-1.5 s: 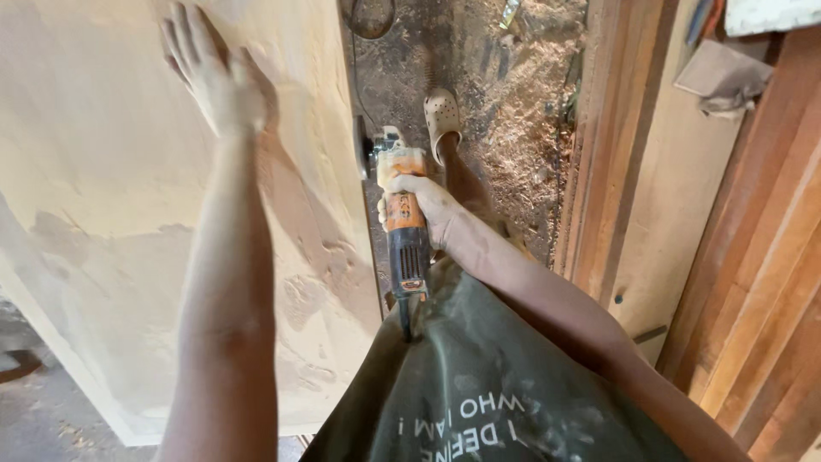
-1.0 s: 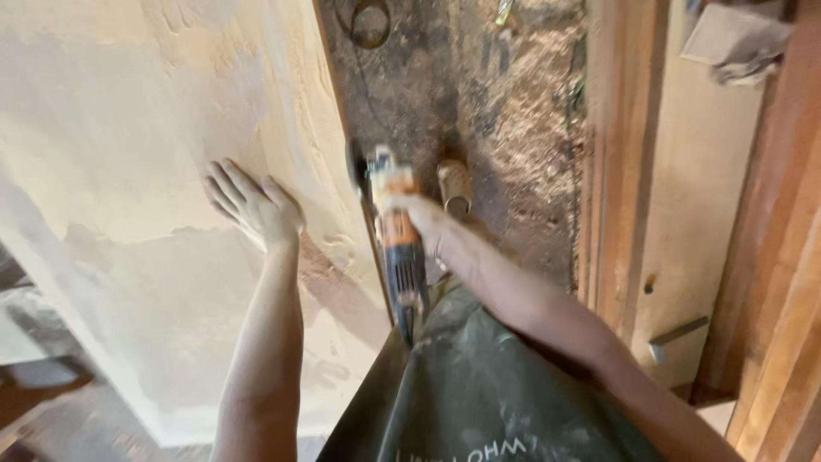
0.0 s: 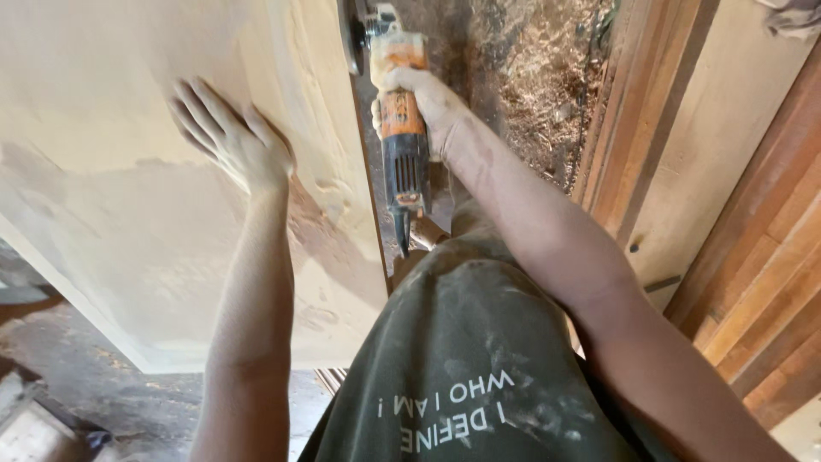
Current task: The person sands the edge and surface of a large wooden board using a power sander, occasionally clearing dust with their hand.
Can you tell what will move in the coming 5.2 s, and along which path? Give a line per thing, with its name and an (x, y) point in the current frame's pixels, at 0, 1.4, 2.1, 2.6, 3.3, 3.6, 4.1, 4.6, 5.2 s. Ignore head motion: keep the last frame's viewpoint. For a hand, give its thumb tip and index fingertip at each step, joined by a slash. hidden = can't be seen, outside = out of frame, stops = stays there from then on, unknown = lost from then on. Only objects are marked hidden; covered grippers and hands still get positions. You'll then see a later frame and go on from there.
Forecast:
orange and black angle grinder sander: (400, 113) (407, 187) (417, 248) (421, 343) (428, 374) (429, 348) (428, 293) (452, 337) (458, 444)
left hand: (247, 101)/(191, 80) (291, 216)/(247, 199) (295, 213)/(251, 196) (326, 280)/(294, 265) (339, 318)/(309, 300) (340, 319)/(311, 302) (343, 315)/(314, 298) (339, 326)/(314, 307) outside/(450, 458)
right hand: (385, 84)/(380, 91) (393, 162)/(391, 168) (405, 230)/(401, 235) (413, 331)/(408, 326) (420, 360)/(415, 358) (419, 336)/(418, 338) (417, 281)/(411, 279) (445, 328)/(441, 319) (460, 432)/(460, 420)

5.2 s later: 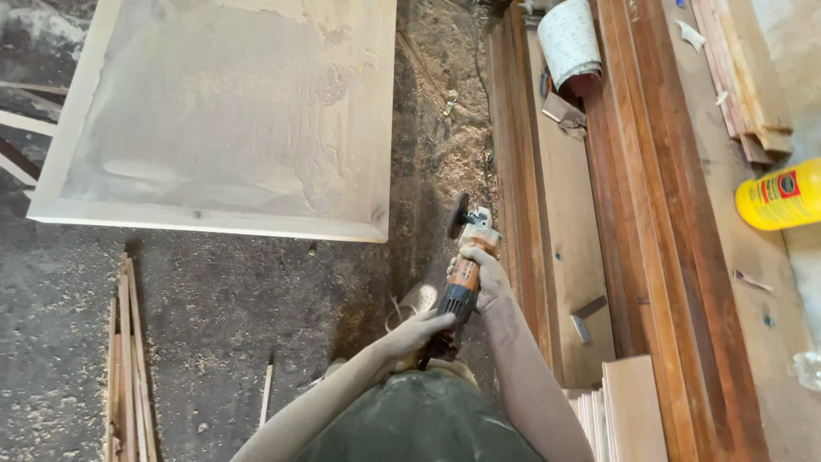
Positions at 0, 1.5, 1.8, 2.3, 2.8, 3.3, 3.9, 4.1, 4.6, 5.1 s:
orange and black angle grinder sander: (466, 273) (428, 285) (424, 279) stops
left hand: (449, 315)/(457, 324) (421, 313)/(416, 308) (422, 304)/(419, 301) stops
right hand: (466, 249)/(462, 249) (430, 273)/(427, 272) (426, 266)/(423, 264) (423, 267)/(420, 267) (423, 266)/(420, 270) (419, 265)/(415, 265) stops

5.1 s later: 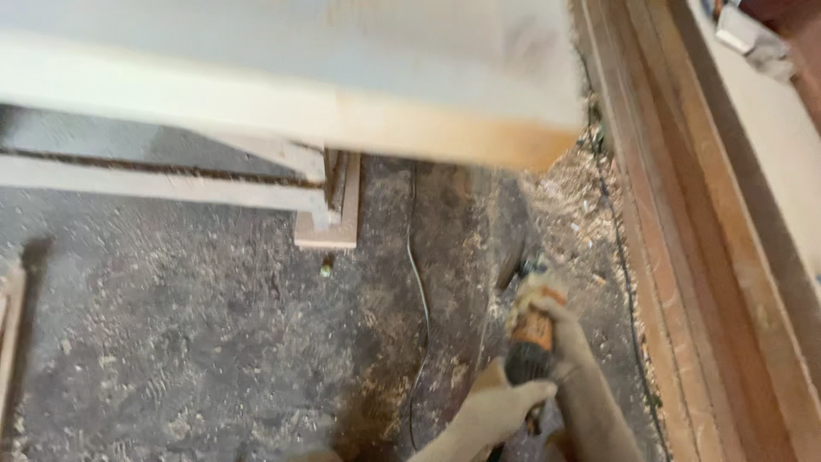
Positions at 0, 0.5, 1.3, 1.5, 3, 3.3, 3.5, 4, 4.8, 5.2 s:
orange and black angle grinder sander: (535, 330) outside (788, 309) (737, 248) outside outside outside outside outside outside
left hand: (547, 391)/(529, 383) outside outside outside outside outside outside outside outside outside
right hand: (530, 302)/(519, 299) (631, 335)/(604, 330) (679, 238)/(661, 260) (646, 208)/(637, 232) outside outside outside outside outside outside

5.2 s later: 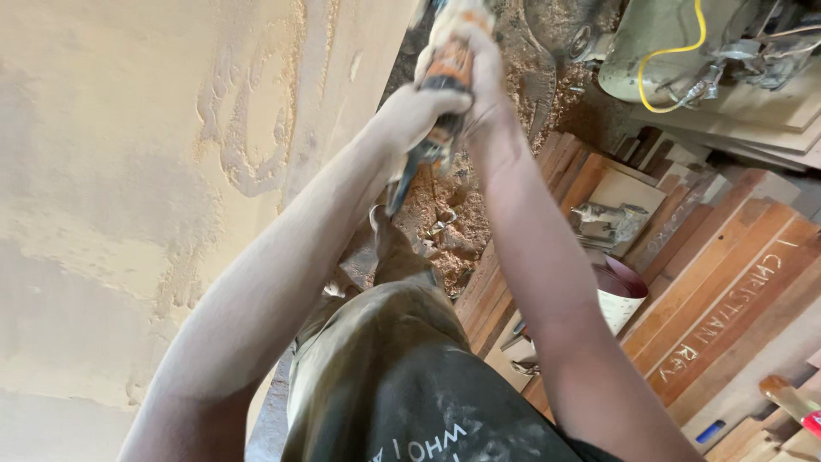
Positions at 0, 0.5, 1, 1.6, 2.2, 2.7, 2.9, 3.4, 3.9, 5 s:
orange and black angle grinder sander: (450, 64) (364, 268) (368, 385) outside outside outside outside outside (331, 373) (441, 159)
left hand: (464, 105)/(458, 109) (375, 303)/(360, 290) (380, 431)/(356, 399) outside outside outside outside outside (371, 370)/(337, 364) (485, 165)/(438, 162)
right hand: (454, 27)/(439, 34) (366, 237)/(351, 246) (364, 361)/(363, 357) outside outside outside outside outside (326, 395)/(323, 372) (430, 183)/(420, 164)

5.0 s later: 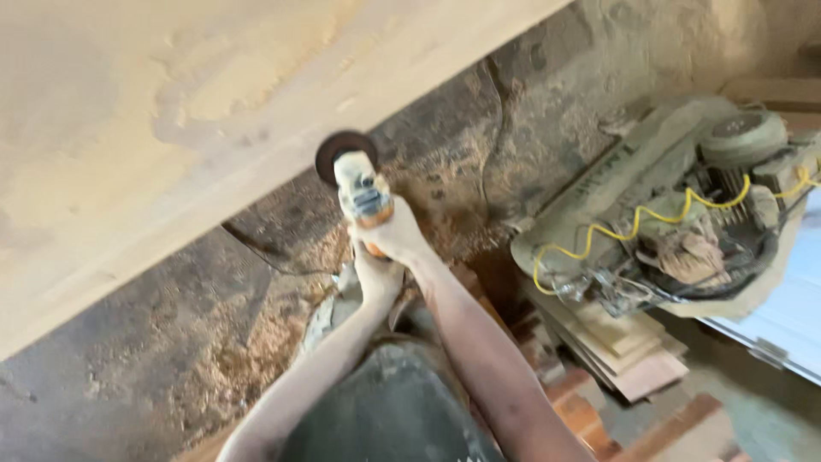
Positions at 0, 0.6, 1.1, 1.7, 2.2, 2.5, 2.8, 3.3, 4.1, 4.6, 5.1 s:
orange and black angle grinder sander: (372, 217) (529, 112) (677, 19) (687, 74) (594, 92) (516, 175) (508, 204) (558, 173) (599, 134) (571, 140) (429, 221)
left hand: (405, 243)/(369, 217) (550, 148)/(517, 134) (686, 53)/(654, 37) (691, 124)/(664, 126) (597, 163)/(572, 164) (533, 232)/(521, 213) (520, 253)/(504, 232) (563, 217)/(535, 201) (616, 163)/(588, 161) (593, 174)/(572, 182) (428, 259)/(422, 263)
right hand: (351, 230)/(352, 210) (506, 119)/(511, 98) (662, 16)/(658, 9) (686, 56)/(679, 48) (599, 69)/(581, 62) (519, 155)/(496, 147) (507, 179)/(486, 175) (553, 146)/(545, 154) (601, 118)/(588, 117) (584, 113)/(558, 121) (459, 194)/(431, 198)

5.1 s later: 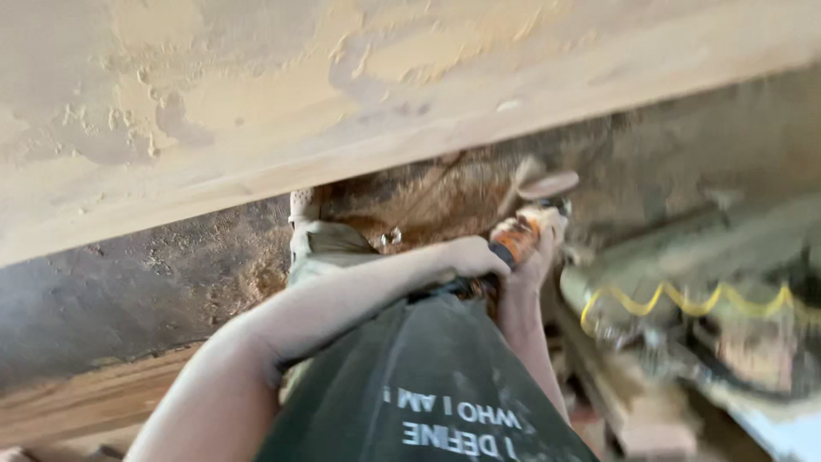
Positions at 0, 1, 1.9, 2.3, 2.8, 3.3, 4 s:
orange and black angle grinder sander: (516, 240) (298, 251) (414, 211) (354, 229) (500, 190) (526, 240) (603, 286)
left hand: (506, 277)/(496, 277) (263, 288)/(268, 290) (392, 249)/(389, 250) (326, 272)/(332, 268) (486, 229)/(475, 236) (513, 291)/(497, 262) (598, 335)/(589, 326)
right hand: (552, 223)/(523, 217) (338, 229)/(319, 225) (452, 190)/(425, 185) (392, 207)/(367, 202) (535, 174)/(508, 169) (568, 211)/(535, 208) (630, 259)/(609, 252)

